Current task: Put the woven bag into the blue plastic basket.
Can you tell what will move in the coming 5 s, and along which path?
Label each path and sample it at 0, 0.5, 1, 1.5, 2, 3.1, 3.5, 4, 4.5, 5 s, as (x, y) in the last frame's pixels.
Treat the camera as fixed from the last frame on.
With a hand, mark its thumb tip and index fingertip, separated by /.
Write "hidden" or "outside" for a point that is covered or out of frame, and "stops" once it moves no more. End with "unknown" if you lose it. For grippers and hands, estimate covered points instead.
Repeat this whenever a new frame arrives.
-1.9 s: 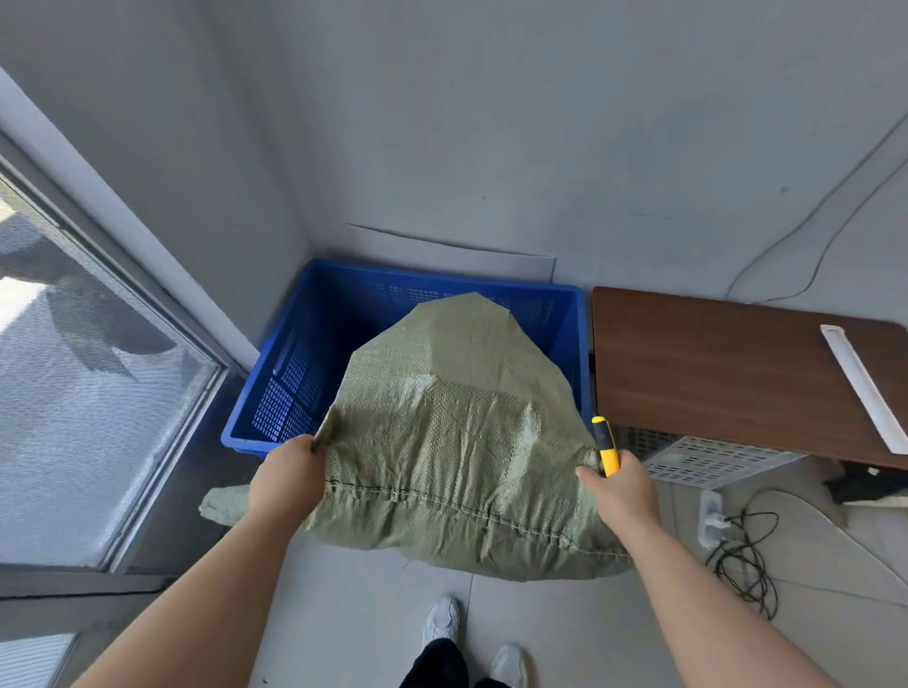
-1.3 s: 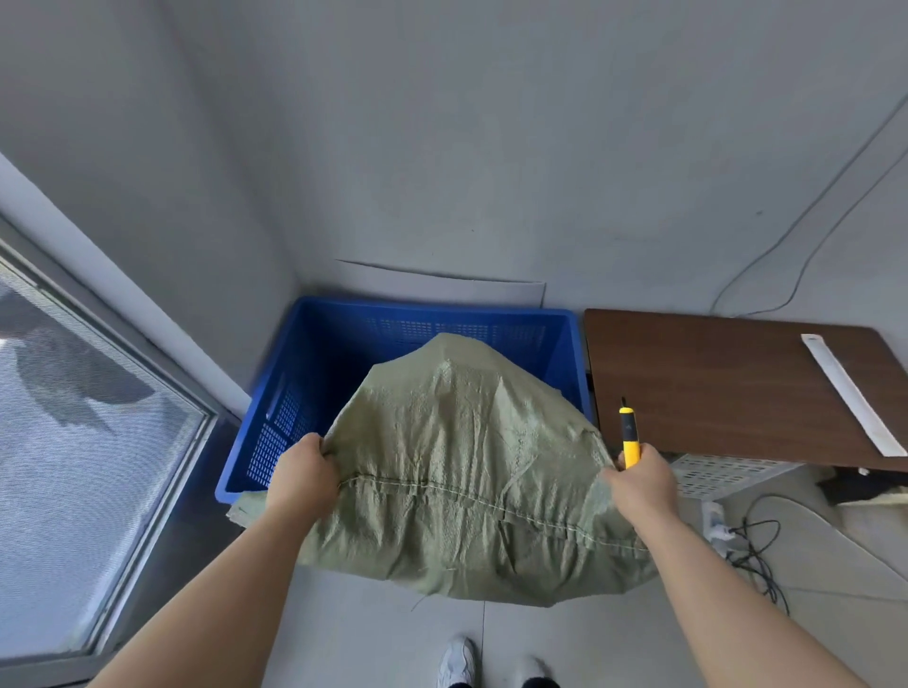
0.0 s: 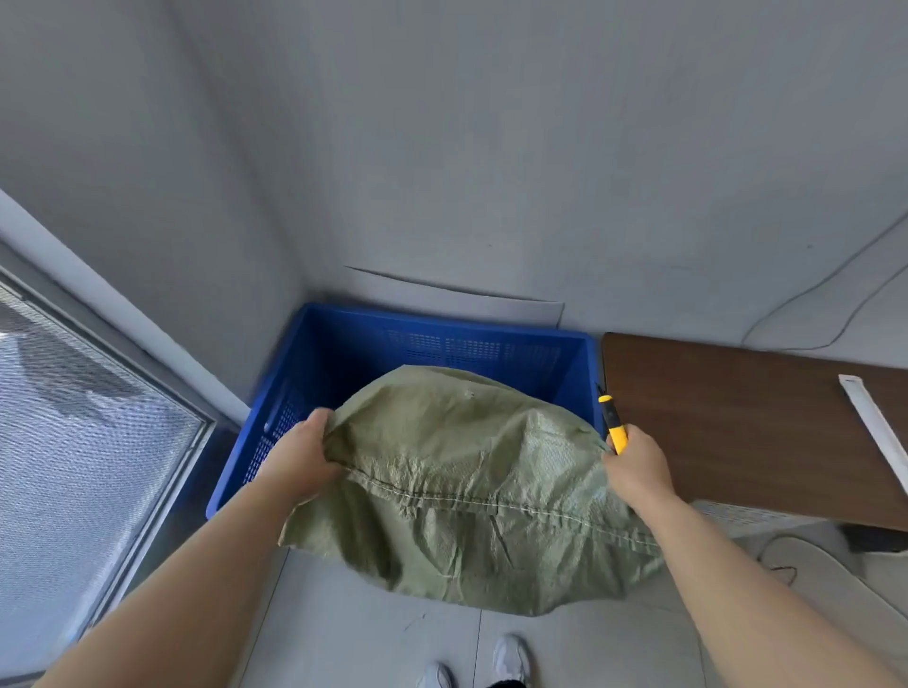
green woven bag: (465, 489) (458, 455) (445, 443) (438, 423) (437, 407) (424, 363) (422, 357) (425, 308) (402, 271) (411, 281)
yellow and black utility knife: (613, 426) (621, 343) (611, 321) (629, 276) (621, 246) (667, 122) (669, 121) (694, 36) outside outside
left hand: (340, 464)/(338, 432) (280, 388)/(285, 385) (270, 375)/(274, 374) (259, 324)/(262, 329) (262, 270)/(269, 270) (206, 228)/(209, 227) (201, 205)/(206, 206) (153, 126)/(164, 125) (111, 72)/(118, 70) (135, 86)/(147, 89)
right hand: (611, 454)/(610, 451) (613, 373)/(609, 369) (606, 345)/(606, 348) (612, 300)/(612, 305) (602, 280)/(607, 281) (630, 173)/(636, 165) (633, 165)/(641, 159) (650, 92)/(657, 81) outside (650, 17)/(662, 5)

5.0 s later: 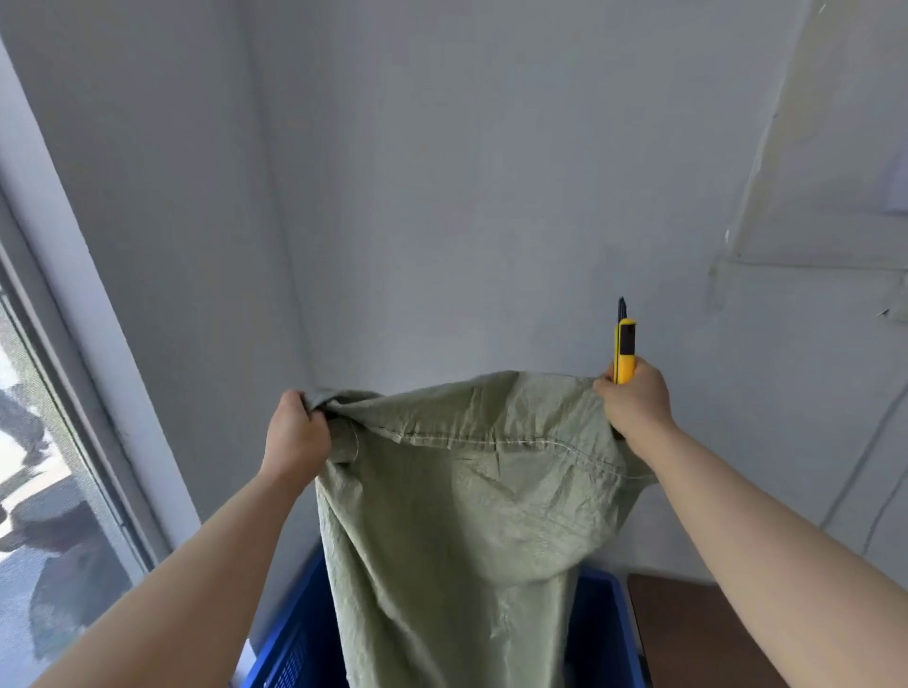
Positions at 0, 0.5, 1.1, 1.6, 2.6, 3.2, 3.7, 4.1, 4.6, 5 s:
green woven bag: (461, 532) (477, 503) (471, 486) (463, 534) (447, 520) (432, 530) (395, 551) (382, 509) (413, 529) (380, 559)
yellow and black utility knife: (624, 352) (660, 311) (699, 271) (649, 341) (684, 327) (671, 327) (673, 316) (725, 210) (728, 242) (642, 264)
left hand: (312, 407)/(316, 407) (323, 350)/(328, 354) (322, 311)/(327, 311) (322, 415)/(318, 403) (367, 343)/(337, 355) (341, 356)/(322, 371) (252, 341)/(225, 377) (235, 234)/(213, 265) (241, 276)/(224, 308) (129, 298)/(118, 328)
right hand: (599, 377)/(604, 374) (627, 338)/(635, 334) (645, 298)/(665, 292) (614, 368)/(627, 359) (611, 360)/(656, 348) (596, 357)/(641, 346) (588, 339)/(638, 331) (615, 229)/(681, 226) (624, 255)/(683, 257) (552, 273)/(604, 276)

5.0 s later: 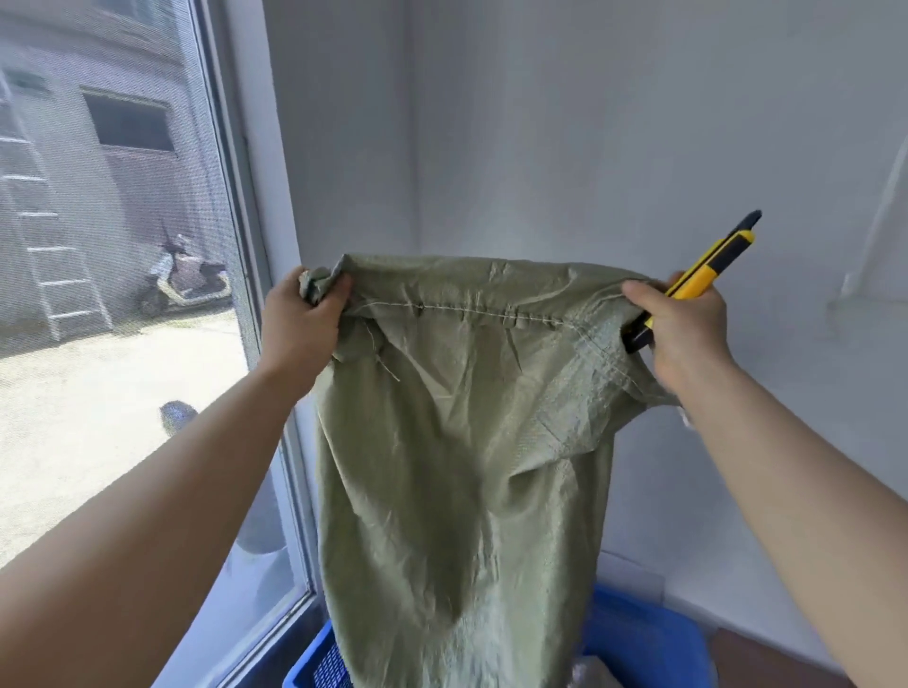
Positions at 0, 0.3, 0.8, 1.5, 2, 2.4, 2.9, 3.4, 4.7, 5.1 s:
green woven bag: (465, 465) (490, 520) outside hidden hidden hidden hidden hidden hidden hidden
yellow and black utility knife: (699, 277) (648, 315) (572, 406) hidden hidden hidden hidden hidden hidden hidden
left hand: (347, 273)/(335, 292) (325, 348)/(310, 358) outside unknown
right hand: (622, 280)/(667, 285) (582, 327)/(617, 325) (515, 430)/(544, 420) unknown

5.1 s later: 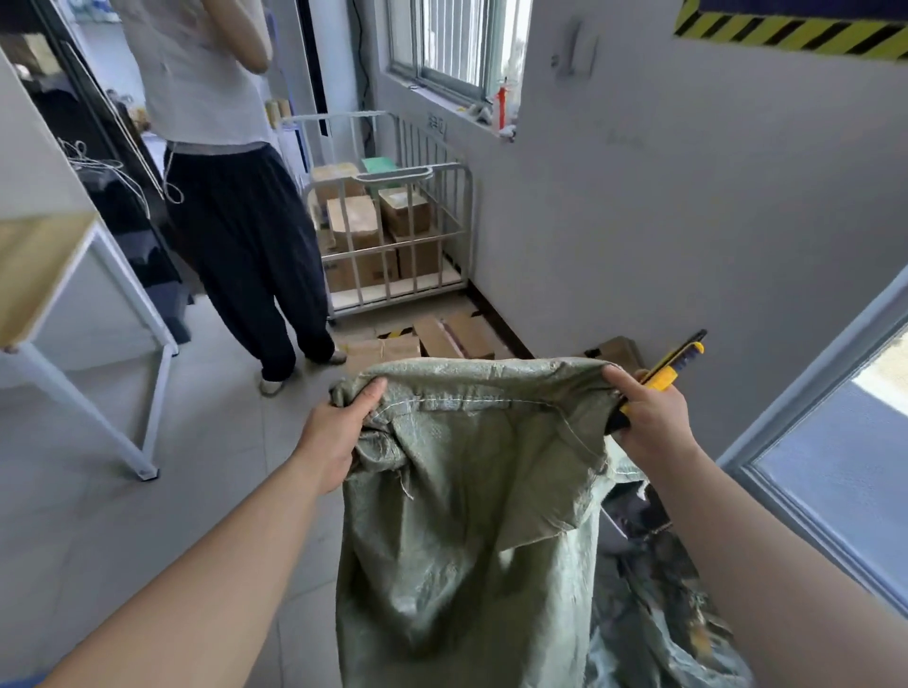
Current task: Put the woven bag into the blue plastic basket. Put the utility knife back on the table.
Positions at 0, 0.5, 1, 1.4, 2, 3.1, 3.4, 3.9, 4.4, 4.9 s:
green woven bag: (471, 518) (502, 483) (488, 525) (487, 560) (518, 525) (569, 643) hidden hidden hidden hidden
yellow and black utility knife: (663, 376) (651, 424) (599, 527) (580, 550) (618, 491) outside hidden hidden hidden hidden
left hand: (388, 376)/(387, 384) (433, 398)/(433, 403) (445, 461)/(434, 473) (472, 497)/(448, 490) (520, 442)/(516, 437) outside outside unknown
right hand: (600, 366)/(624, 377) (603, 408)/(625, 431) (567, 511)/(585, 531) (567, 546)/(569, 554) (600, 490)/(601, 501) outside unknown

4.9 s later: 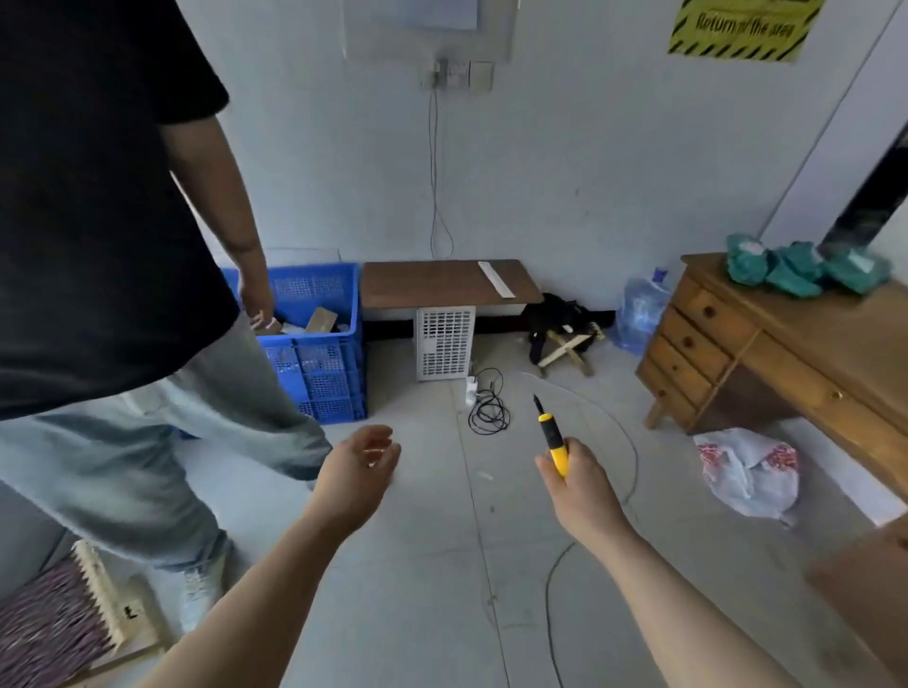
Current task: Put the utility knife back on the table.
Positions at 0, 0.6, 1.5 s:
yellow and black utility knife: (553, 443) (525, 278) (461, 217)
left hand: (395, 444)/(392, 433) (422, 275)/(418, 273) (401, 218)/(396, 221)
right hand: (541, 452)/(548, 457) (514, 283)/(519, 295) (456, 221)/(460, 227)

